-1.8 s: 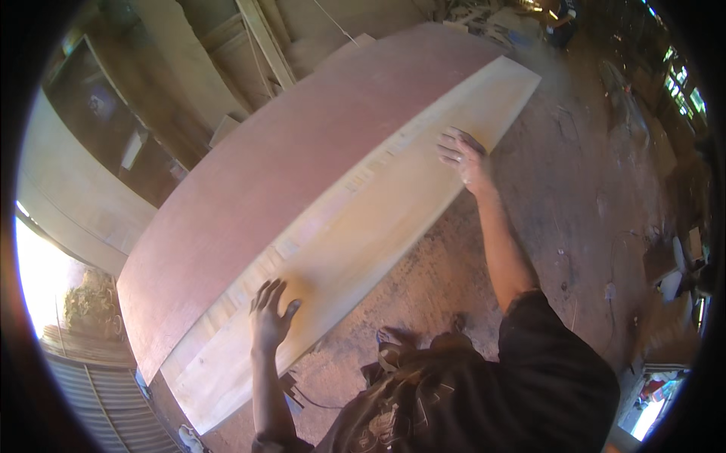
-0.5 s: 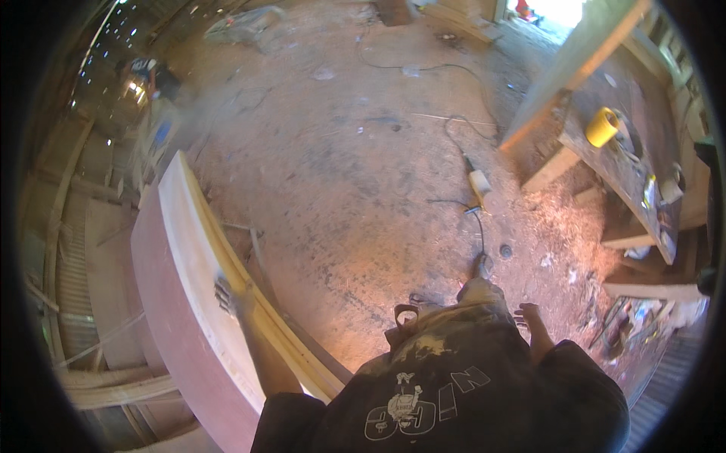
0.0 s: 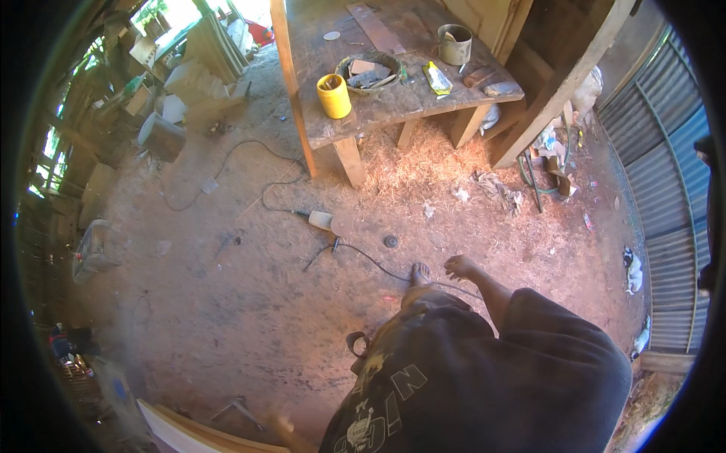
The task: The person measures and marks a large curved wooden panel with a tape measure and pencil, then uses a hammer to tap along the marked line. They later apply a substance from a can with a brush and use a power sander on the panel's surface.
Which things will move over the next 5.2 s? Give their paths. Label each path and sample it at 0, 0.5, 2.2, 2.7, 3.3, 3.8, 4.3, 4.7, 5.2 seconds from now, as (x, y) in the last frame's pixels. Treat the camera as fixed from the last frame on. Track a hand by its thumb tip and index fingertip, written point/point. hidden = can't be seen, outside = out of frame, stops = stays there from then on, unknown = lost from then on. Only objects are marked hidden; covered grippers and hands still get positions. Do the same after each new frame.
left hand: (292, 381)/(280, 379) (351, 323)/(350, 325) (323, 228)/(322, 235) (347, 267)/(346, 271) (368, 314)/(370, 316) (365, 366)/(370, 365) (392, 449)/(393, 452) outside outside
right hand: (442, 267)/(442, 268) (448, 266)/(447, 268) (444, 225)/(446, 231) (455, 144)/(454, 152) (467, 236)/(469, 235) (370, 211)/(369, 210) (294, 409)/(288, 418) (243, 391)/(242, 391) outside

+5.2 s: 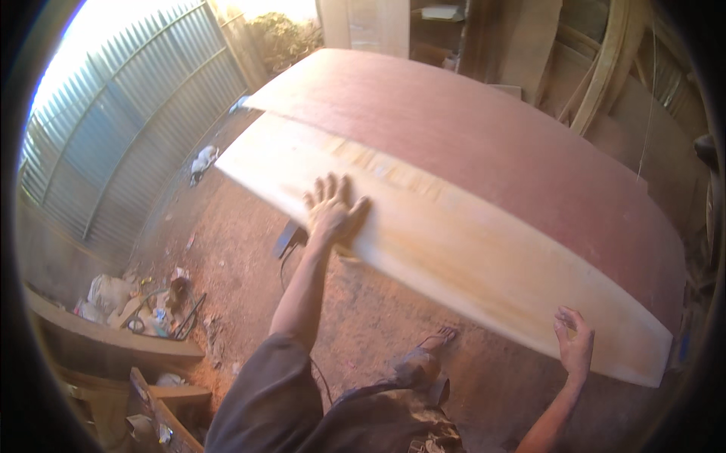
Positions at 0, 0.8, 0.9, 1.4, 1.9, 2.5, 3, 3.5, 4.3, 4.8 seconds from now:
left hand: (365, 199)/(341, 175) (577, 317)/(581, 284) (592, 315)/(594, 283) (588, 288)/(571, 264) (559, 297)/(547, 266) (484, 255)/(450, 235) (532, 290)/(507, 271) (505, 442)/(495, 438) outside unknown
right hand: (557, 326)/(560, 312) (632, 351)/(635, 343) (636, 347)/(641, 339) (635, 336)/(645, 319) (618, 309)/(624, 289) (625, 301)/(627, 289) (553, 313)/(550, 283) (540, 283)/(547, 247) outside/(457, 441) outside

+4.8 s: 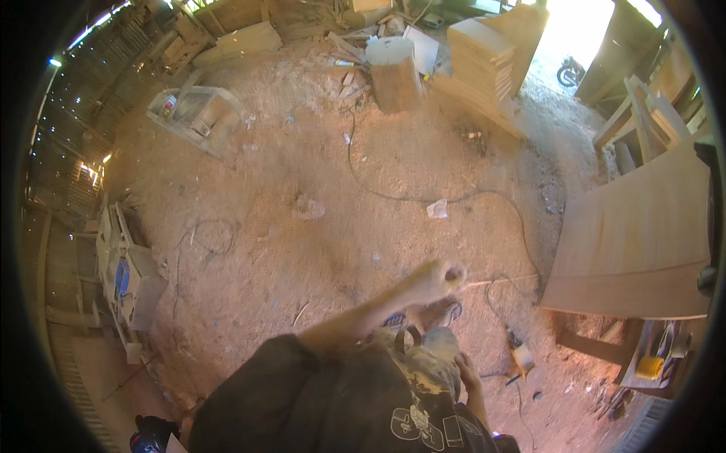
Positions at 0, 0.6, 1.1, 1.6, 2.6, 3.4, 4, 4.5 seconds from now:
yellow and black tape measure: hidden hidden (167, 117) (167, 117) (167, 117) (165, 121) (178, 128) (179, 129)
left hand: (465, 284)/(461, 282) (434, 191)/(454, 180) (277, 185)/(264, 153) (222, 180)/(227, 174) (167, 145)/(167, 145) (167, 121)/(170, 122) (168, 111)/(169, 112) (177, 108)/(176, 102)
right hand: (456, 357)/(452, 353) (428, 238)/(429, 198) (320, 145)/(299, 156) (280, 127)/(288, 133) (236, 179)/(242, 183) (184, 143)/(190, 147) (178, 135)/(183, 135) (186, 129)/(188, 134)

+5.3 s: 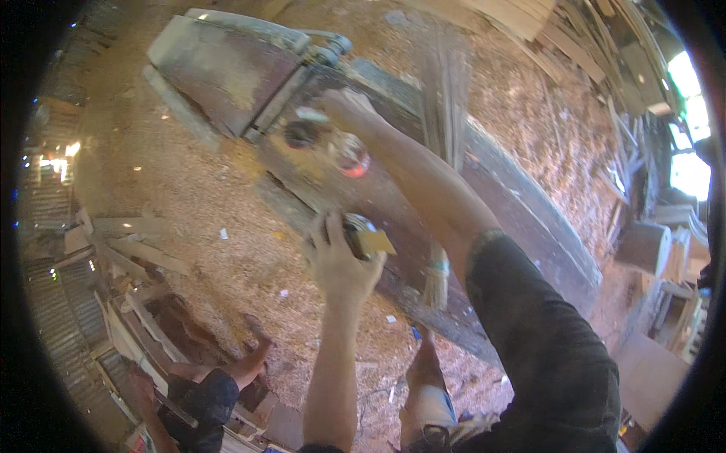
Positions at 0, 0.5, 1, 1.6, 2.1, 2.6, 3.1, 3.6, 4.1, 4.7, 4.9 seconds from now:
yellow and black tape measure: (528, 287) (495, 174) (450, 413) outside outside outside outside outside outside outside outside
red and white tin can with a stick in it: (358, 238) (358, 236) (400, 298) (519, 412) (557, 416) (574, 416) outside outside outside outside outside
small white glue bottle: (311, 114) (473, 153) (545, 425) outside outside outside outside outside outside outside outside
left hand: (371, 246)/(335, 209) (368, 238)/(333, 205) (389, 304)/(381, 269) (512, 412)/(544, 389) (513, 381)/(523, 361) (576, 415)/(582, 406) outside outside outside outside outside
right hand: (325, 123)/(313, 113) (468, 187)/(472, 158) (536, 425)/(539, 422) outside outside outside outside outside outside outside outside

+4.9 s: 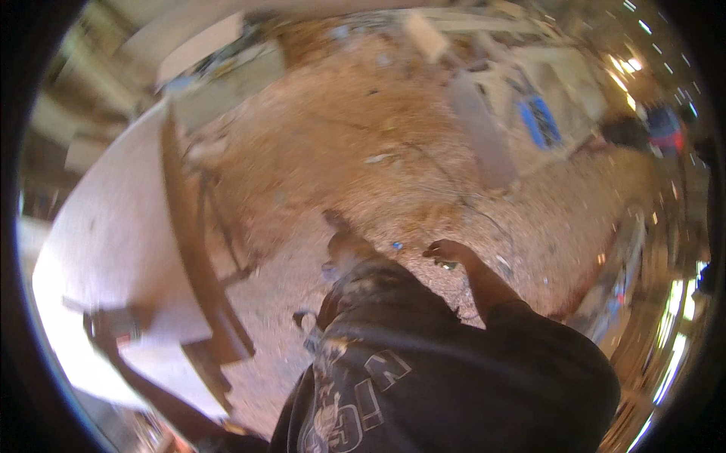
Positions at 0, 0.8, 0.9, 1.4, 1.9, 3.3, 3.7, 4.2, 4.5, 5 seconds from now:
yellow and black tape measure: (445, 263) (452, 282) (448, 267) (428, 204) hidden (475, 289) (425, 365) outside (267, 449) hidden
red and white tin can with a stick in it: (116, 326) (108, 295) (114, 283) stops
small white glue bottle: (424, 230) (438, 262) (438, 242) (379, 198) hidden (489, 406) (499, 385) (448, 413) (435, 408) outside
claw hammer with wooden handle: (514, 105) (514, 105) (514, 105) (514, 105) (514, 105) (479, 273) (403, 349) outside (259, 451) (267, 346)
left hand: (97, 310)/(89, 307) (107, 299)/(96, 302) (130, 298)/(122, 298) (379, 203)/(382, 206) (334, 333)/(335, 335) (485, 397)/(486, 396) (491, 378)/(494, 373) (442, 402)/(444, 397) (428, 393)/(431, 388) outside
right hand: (425, 256)/(429, 255) (434, 270)/(438, 271) (432, 254)/(435, 252) (414, 205)/(409, 193) (502, 136)/(508, 141) (460, 269)/(449, 281) (413, 366)/(393, 366) outside outside/(252, 452) (264, 365)/(270, 362)

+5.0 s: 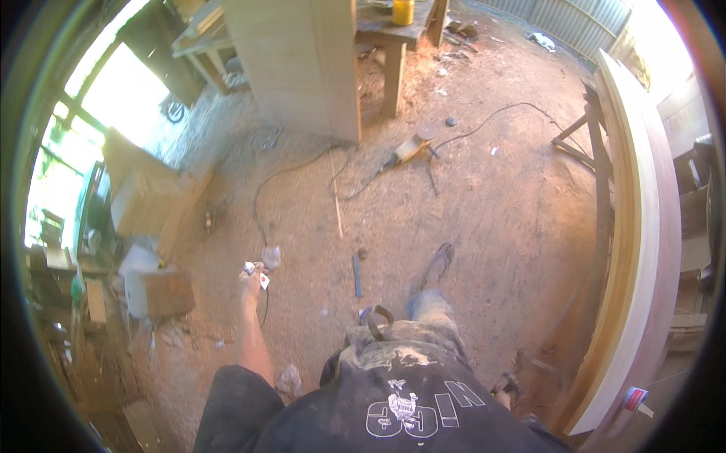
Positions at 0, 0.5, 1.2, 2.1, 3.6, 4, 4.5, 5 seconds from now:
yellow and black tape measure: hidden hidden hidden (444, 9) (437, 136) (429, 94) (431, 62) hidden
small white glue bottle: (256, 274) (366, 210) (432, 49) (413, 13) stops
claw hammer with wooden handle: (507, 387) (529, 277) (541, 147) (441, 8) (404, 1) stops
left hand: (261, 268)/(264, 269) (370, 222)/(359, 224) (431, 63)/(420, 69) (422, 40)/(421, 46) (442, 127)/(436, 139) (437, 89)/(429, 100) (443, 62)/(430, 68) (482, 72)/(479, 84)
right hand: (500, 377)/(496, 381) (516, 279)/(516, 283) (531, 150)/(533, 157) (434, 8)/(432, 14) (494, 80)/(494, 83) (550, 111)/(550, 120) (560, 134)/(558, 144) (558, 123)/(558, 132)

